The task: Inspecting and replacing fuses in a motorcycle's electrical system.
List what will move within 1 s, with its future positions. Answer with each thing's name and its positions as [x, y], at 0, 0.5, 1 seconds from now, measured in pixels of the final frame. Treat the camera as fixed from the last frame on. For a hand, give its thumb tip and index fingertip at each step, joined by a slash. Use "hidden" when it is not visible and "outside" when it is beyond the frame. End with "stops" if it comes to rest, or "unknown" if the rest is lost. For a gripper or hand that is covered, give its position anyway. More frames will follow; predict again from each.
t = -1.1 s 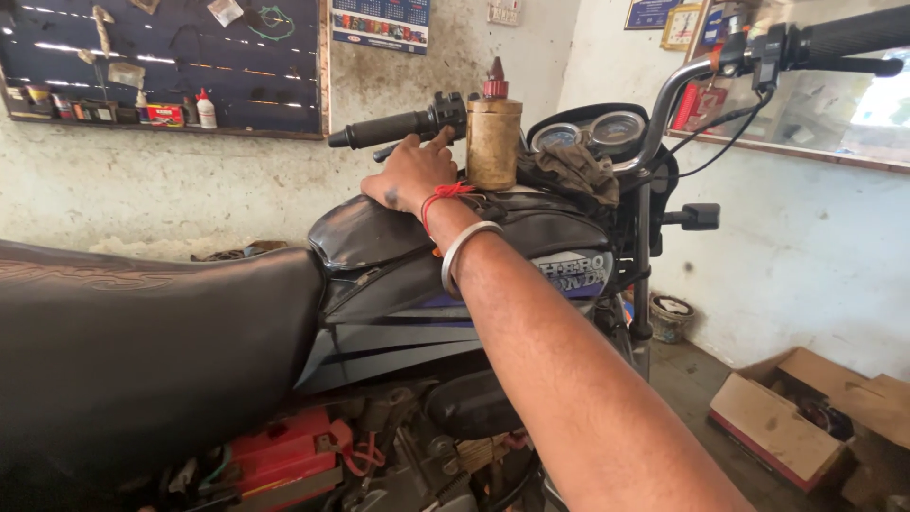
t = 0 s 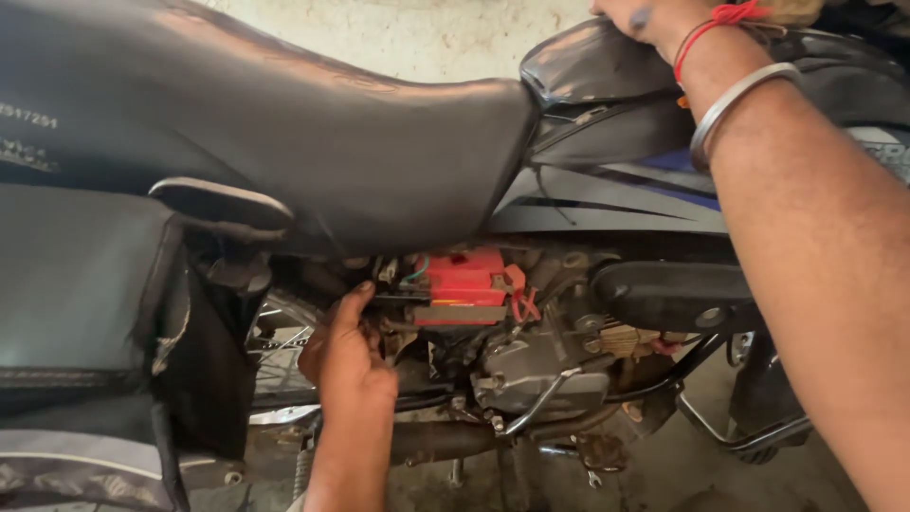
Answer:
left hand: [366, 288]/[355, 291] [367, 290]/[360, 299] [522, 325]/[517, 302]

